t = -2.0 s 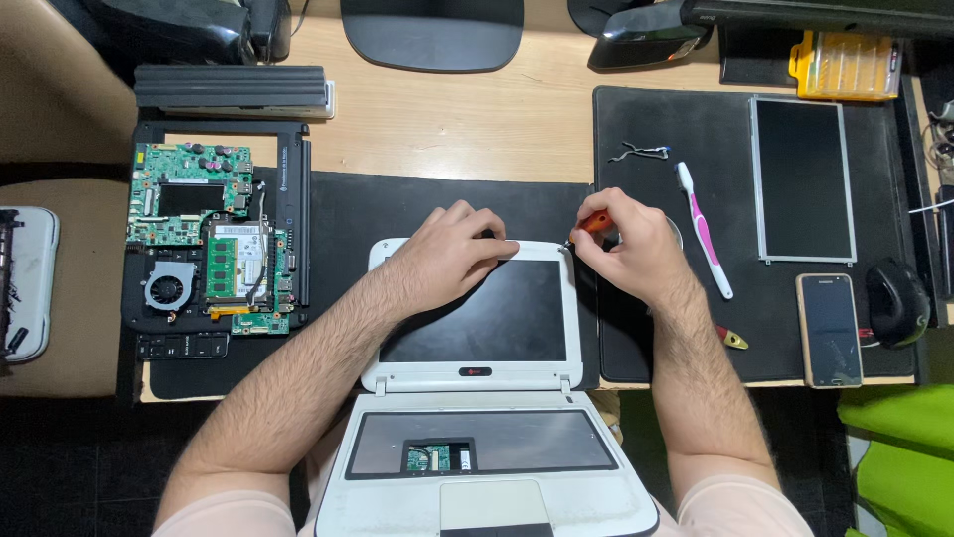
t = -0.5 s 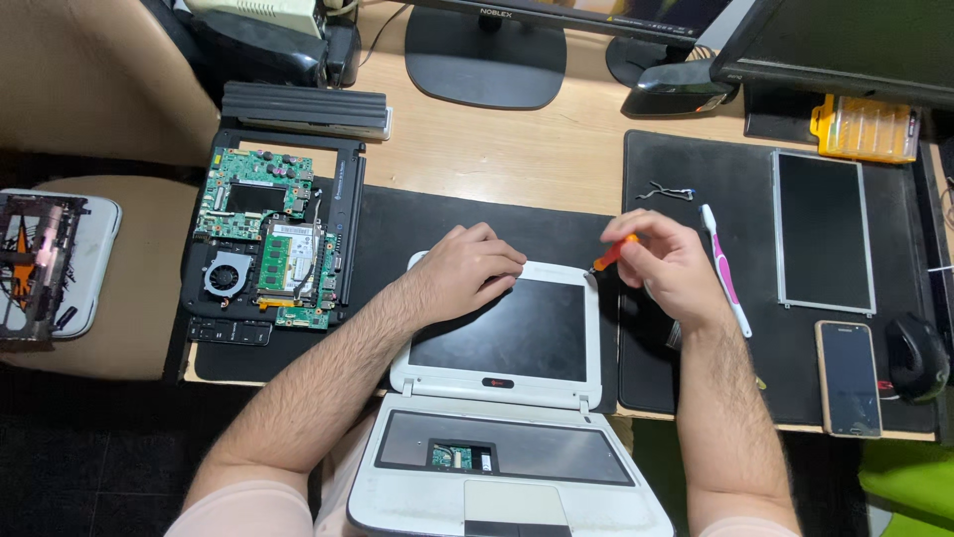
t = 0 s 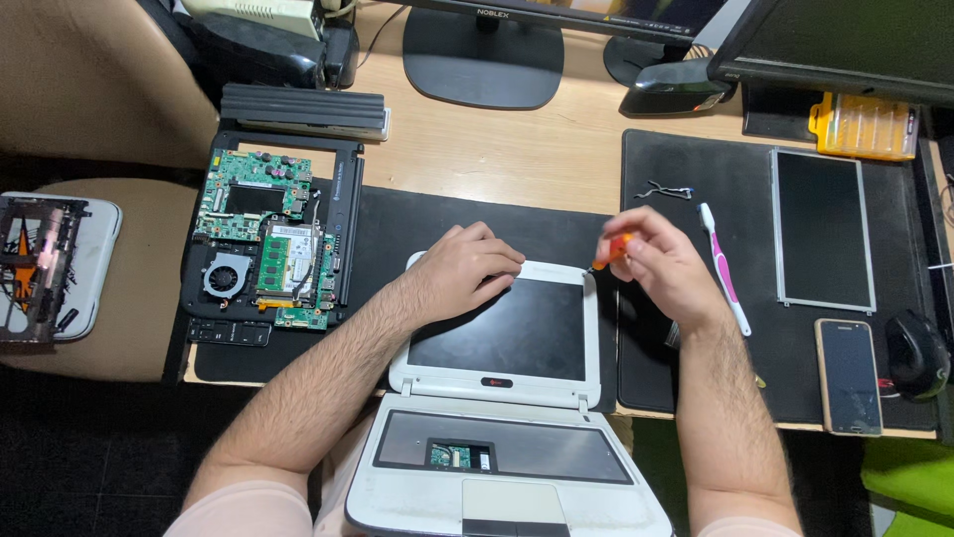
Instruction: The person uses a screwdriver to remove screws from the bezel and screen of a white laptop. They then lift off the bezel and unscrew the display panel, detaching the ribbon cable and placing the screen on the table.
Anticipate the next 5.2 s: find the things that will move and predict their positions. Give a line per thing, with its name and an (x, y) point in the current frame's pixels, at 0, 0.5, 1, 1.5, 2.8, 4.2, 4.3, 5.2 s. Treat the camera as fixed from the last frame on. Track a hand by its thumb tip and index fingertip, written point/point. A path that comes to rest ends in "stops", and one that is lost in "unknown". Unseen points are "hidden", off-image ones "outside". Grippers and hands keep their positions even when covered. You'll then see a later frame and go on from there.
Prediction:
orange-handled screwdriver: (613, 249) (609, 254) (614, 253) (609, 253) (651, 235) (667, 236) (662, 236) (527, 250)
left hand: (512, 277)/(515, 272) (511, 278)/(515, 274) (512, 278)/(515, 274) (511, 279)/(514, 274) (513, 279)/(513, 273) (511, 278)/(513, 272) (511, 278)/(513, 272) (419, 240)/(436, 238)
right hand: (627, 241)/(608, 225) (624, 237)/(611, 239) (621, 246)/(613, 232) (627, 236)/(607, 238) (641, 239)/(637, 219) (637, 296)/(652, 242) (633, 294)/(645, 241) (511, 261)/(502, 248)

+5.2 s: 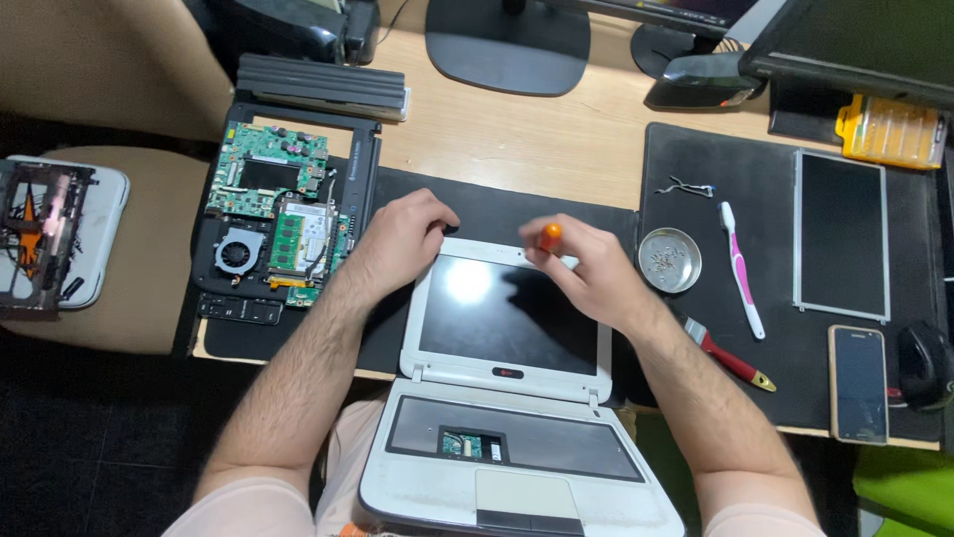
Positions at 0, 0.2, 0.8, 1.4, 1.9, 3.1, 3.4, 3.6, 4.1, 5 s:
orange-handled screwdriver: (549, 240) (489, 198) (459, 204) (445, 218) (446, 214) stops
left hand: (436, 224)/(453, 223) (427, 233)/(442, 228) (427, 238)/(434, 239) stops
right hand: (532, 250)/(524, 237) (477, 218)/(477, 166) (449, 216)/(456, 184) (447, 220)/(422, 204) (451, 210)/(423, 195) (449, 210)/(440, 198) (446, 216)/(446, 199) (457, 198)/(430, 192) (452, 202)/(441, 199) (460, 196)/(439, 196)

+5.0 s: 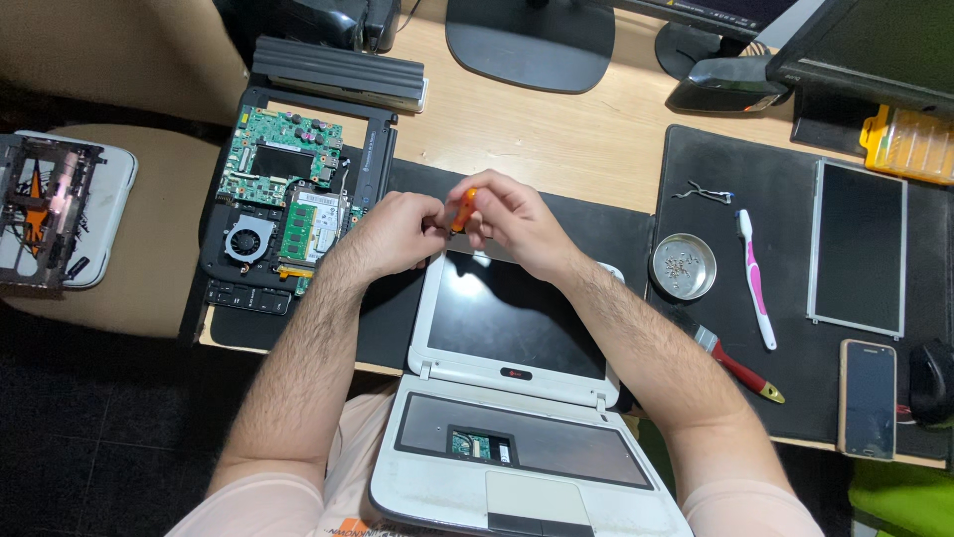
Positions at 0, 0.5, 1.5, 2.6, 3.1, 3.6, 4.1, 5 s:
orange-handled screwdriver: (464, 210) (471, 201) (766, 254) (456, 325) (453, 334) (438, 358) (440, 364) (437, 351)
left hand: (437, 236)/(444, 237) (436, 235)/(446, 236) (420, 303)/(427, 287) (425, 366)/(425, 284) (426, 367)/(426, 286) (432, 370)/(423, 285) (437, 358)/(424, 286) (421, 370)/(422, 282)
right hand: (474, 193)/(453, 193) (482, 183)/(465, 177) (745, 247)/(741, 253) (446, 344)/(444, 312) (438, 357)/(446, 317) (421, 373)/(422, 356) (436, 375)/(419, 369) (435, 352)/(414, 360)

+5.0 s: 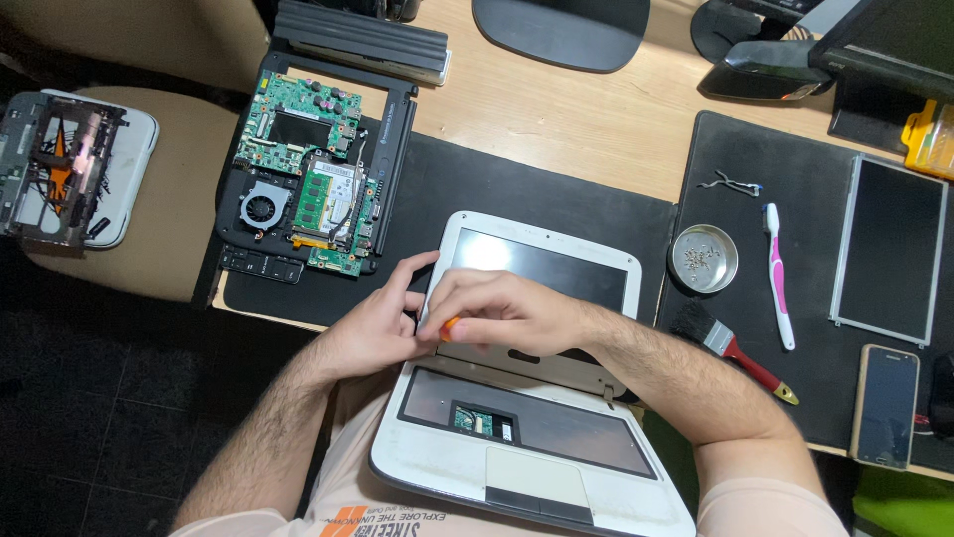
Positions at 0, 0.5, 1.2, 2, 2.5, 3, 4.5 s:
orange-handled screwdriver: (450, 328) (459, 326) (456, 332) (445, 330) (457, 325) (445, 320) (549, 274)
right hand: (448, 329)/(427, 335) (451, 349)/(437, 327) (453, 359)/(435, 329) (447, 324)/(423, 332) (448, 354)/(433, 323) (450, 313)/(420, 322) (553, 261)/(537, 259)

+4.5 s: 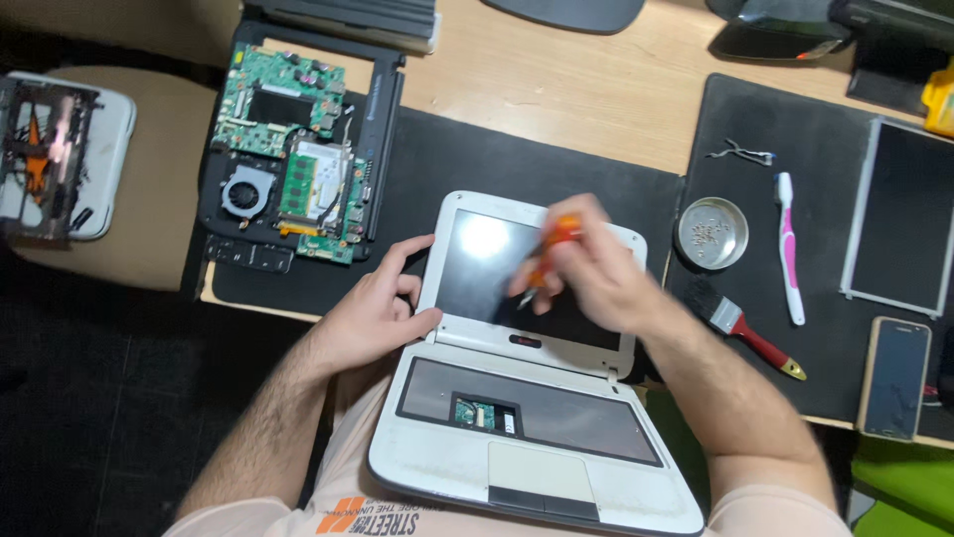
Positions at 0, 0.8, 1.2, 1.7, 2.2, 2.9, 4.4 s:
orange-handled screwdriver: (549, 255) (792, 199) (702, 212) (695, 216) (762, 202) (775, 214) (700, 220)
left hand: (433, 316)/(432, 245) (556, 248)/(559, 205) (566, 225)/(562, 215) stops
right hand: (553, 242)/(536, 239) (754, 194)/(770, 192) (676, 219)/(717, 175) (669, 217)/(709, 192) (727, 207)/(744, 186) (733, 217)/(751, 221) (669, 224)/(710, 210)

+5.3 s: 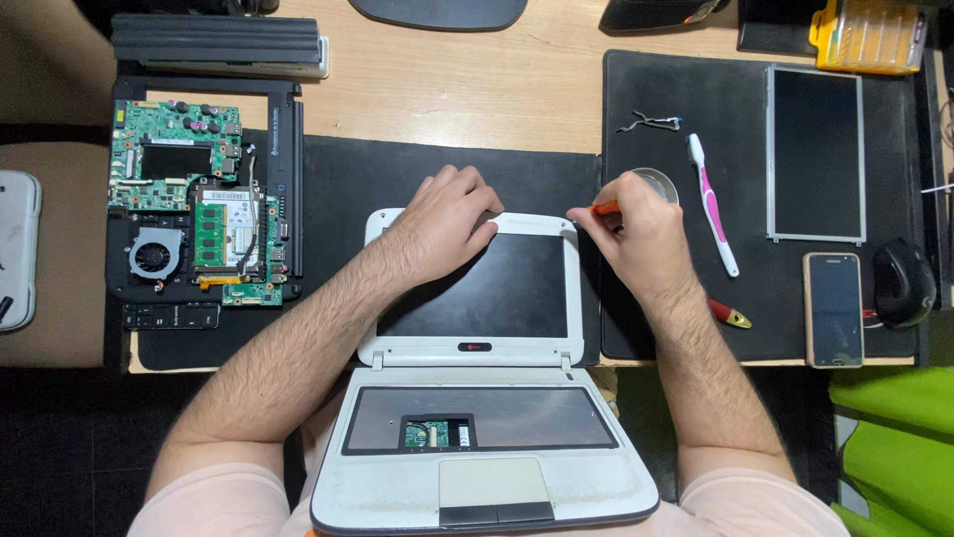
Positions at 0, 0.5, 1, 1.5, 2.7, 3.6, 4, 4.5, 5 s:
orange-handled screwdriver: (602, 209) (603, 203) (622, 196) (646, 180) (574, 195) (387, 150) (379, 160) (380, 174) (382, 163)
left hand: (492, 226)/(491, 214) (497, 231)/(491, 213) (527, 210)/(500, 221) (524, 209)/(511, 217) (383, 214)/(390, 187) (371, 230)/(370, 207) (369, 236)/(352, 209) (371, 239)/(357, 233) (370, 238)/(354, 235)
right hand: (579, 208)/(604, 202) (576, 205)/(606, 193) (594, 204)/(628, 175) (615, 185)/(654, 144) (543, 227)/(589, 142) (376, 188)/(366, 103) (373, 195)/(363, 125) (373, 200)/(372, 152) (371, 194)/(372, 136)

